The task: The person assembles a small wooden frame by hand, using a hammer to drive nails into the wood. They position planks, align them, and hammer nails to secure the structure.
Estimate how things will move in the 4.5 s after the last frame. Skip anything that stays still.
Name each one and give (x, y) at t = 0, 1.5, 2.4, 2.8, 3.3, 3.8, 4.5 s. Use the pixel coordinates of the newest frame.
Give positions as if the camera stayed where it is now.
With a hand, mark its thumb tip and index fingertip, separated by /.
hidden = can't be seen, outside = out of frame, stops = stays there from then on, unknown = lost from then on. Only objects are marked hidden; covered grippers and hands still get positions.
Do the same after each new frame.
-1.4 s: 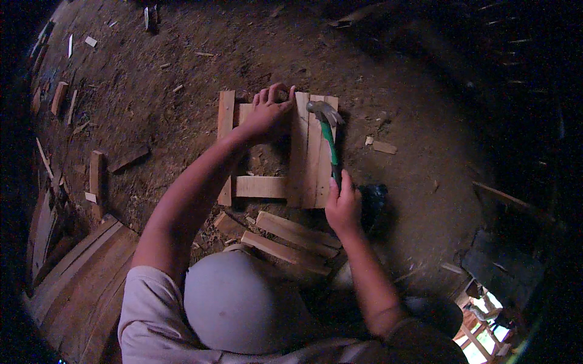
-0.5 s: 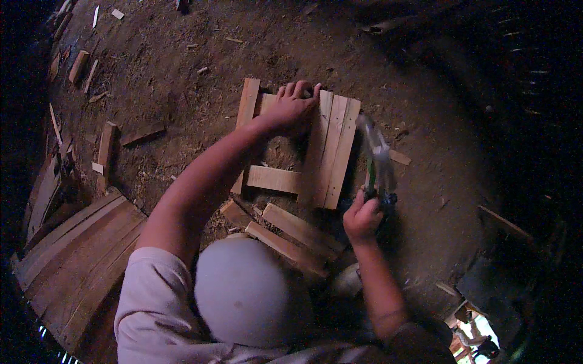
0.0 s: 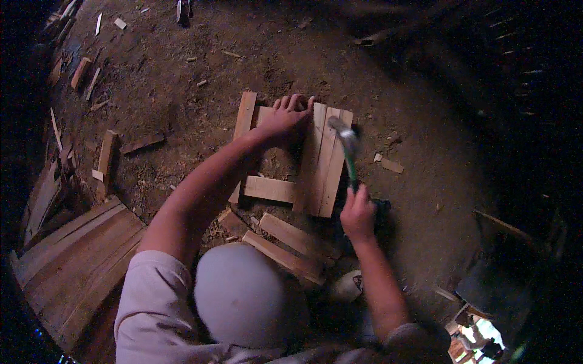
green-handled claw hammer: (349, 155) (335, 144) (411, 180) (394, 203) (423, 193) (420, 196) (429, 201)
left hand: (299, 120)/(312, 95) (297, 125)/(313, 97) (312, 103)/(304, 89) (360, 84)/(357, 65) (343, 72)/(342, 51) (336, 76)/(339, 56) (380, 198)/(397, 184)
right hand: (348, 189)/(354, 186) (346, 177)/(352, 178) (411, 216)/(414, 214) (403, 217)/(405, 213) (420, 217)/(427, 212) (423, 221)/(431, 216) (426, 218)/(434, 216)

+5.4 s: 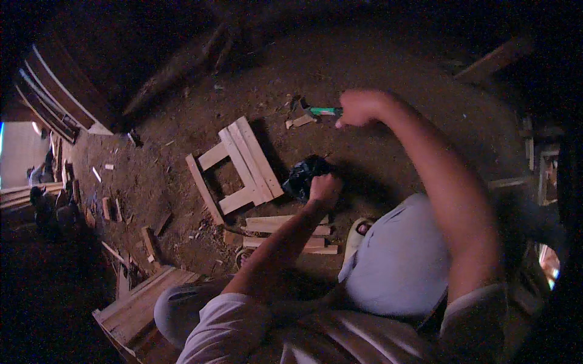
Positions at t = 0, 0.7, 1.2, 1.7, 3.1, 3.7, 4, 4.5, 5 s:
green-handled claw hammer: (322, 111) (319, 117) (335, 125) (359, 126) (358, 132) (357, 132) (347, 121) (207, 157) (201, 170)
left hand: (332, 188)/(331, 189) (337, 198)/(339, 185) (188, 184)/(190, 180) (195, 171)/(194, 168) (194, 173)/(196, 170) (194, 173)/(195, 170) (199, 173)/(198, 169) stops
right hand: (338, 129)/(352, 118) (335, 134)/(349, 118) (356, 139)/(364, 129) (376, 143)/(385, 131) (373, 144)/(381, 135) (375, 143)/(383, 134) (367, 133)/(370, 124) (229, 171)/(227, 157) (220, 184)/(219, 173)

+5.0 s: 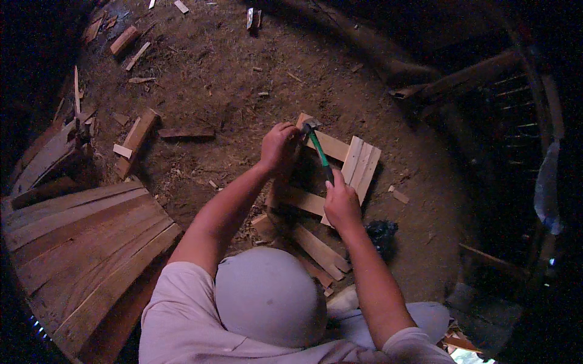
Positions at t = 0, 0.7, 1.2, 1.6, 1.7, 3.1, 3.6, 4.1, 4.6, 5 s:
green-handled claw hammer: (319, 148) (320, 149) (328, 145) (321, 151) (321, 150) (329, 149) (327, 148) (344, 139) (337, 152) (314, 154)
left hand: (296, 137)/(297, 132) (293, 139)/(295, 132) (293, 137)/(295, 130) (293, 139)/(294, 131) (291, 139)/(292, 131) (289, 171)/(278, 148) stops
right hand: (330, 183)/(333, 170) (330, 186)/(335, 173) (331, 188)/(337, 175) (327, 188)/(333, 177) (329, 189)/(335, 178) (331, 188)/(336, 183) (333, 183)/(336, 185) (336, 185)/(341, 182) (328, 187)/(333, 189) (324, 185)/(328, 186)

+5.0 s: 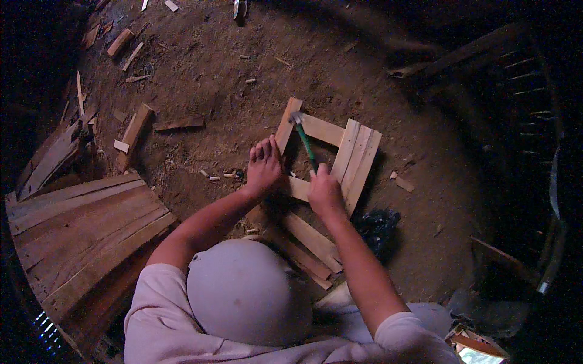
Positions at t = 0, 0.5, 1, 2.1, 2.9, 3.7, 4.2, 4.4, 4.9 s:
green-handled claw hammer: (304, 139) (330, 126) (329, 145) (310, 142) (305, 135) (319, 123) (321, 125) (313, 139) (448, 199)
left hand: (280, 157)/(270, 137) (280, 157)/(269, 136) (280, 157)/(270, 136) (281, 156)/(274, 132) (280, 157)/(269, 136) (280, 156)/(269, 135) (280, 157)/(270, 135) (279, 158)/(273, 136) (302, 167)/(302, 140)
right hand: (315, 172)/(321, 173) (325, 171)/(329, 176) (317, 174)/(322, 179) (316, 170)/(322, 176) (317, 167)/(323, 169) (322, 166)/(329, 166) (320, 165)/(329, 160) (331, 168)/(337, 169) (442, 220)/(444, 228)

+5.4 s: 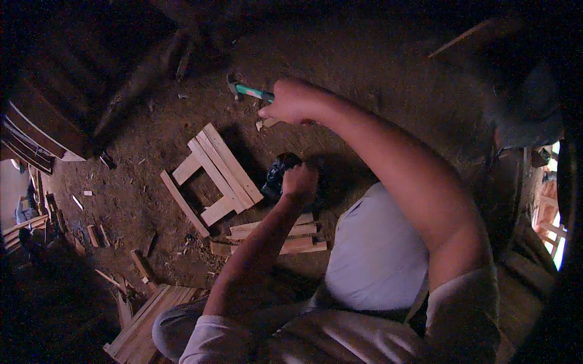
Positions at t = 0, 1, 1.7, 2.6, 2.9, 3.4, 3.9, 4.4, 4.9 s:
green-handled claw hammer: (254, 93) (259, 93) (302, 107) (231, 173) (231, 193) (236, 188) (238, 192) (226, 207) (218, 211)
left hand: (309, 178)/(308, 175) (299, 204)/(298, 200) (197, 210)/(199, 209) (196, 226)/(194, 224) (197, 226)/(196, 224) (198, 224)/(197, 221) stops
right hand: (257, 116)/(286, 115) (264, 117)/(287, 110) (317, 122)/(336, 118) (257, 197)/(266, 194) (254, 215)/(260, 209) (255, 211)/(262, 205) (258, 215)/(264, 208) (246, 221)/(252, 210) (238, 227)/(241, 217)

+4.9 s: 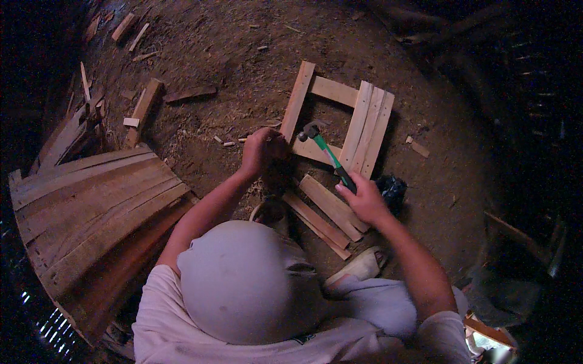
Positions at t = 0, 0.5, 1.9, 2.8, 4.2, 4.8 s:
green-handled claw hammer: (330, 155) (309, 152) (313, 155) (327, 147) (313, 158) (363, 142)
left hand: (281, 140)/(278, 137) (283, 143)/(279, 136) (282, 146)/(279, 136) (277, 151)/(267, 146) (282, 163)/(271, 154) (280, 144)/(270, 137)
right hand: (339, 187)/(344, 181) (335, 182)/(338, 174) (338, 186)/(340, 173) (344, 181)/(346, 171) (343, 182)/(343, 172) (383, 180)/(385, 174)

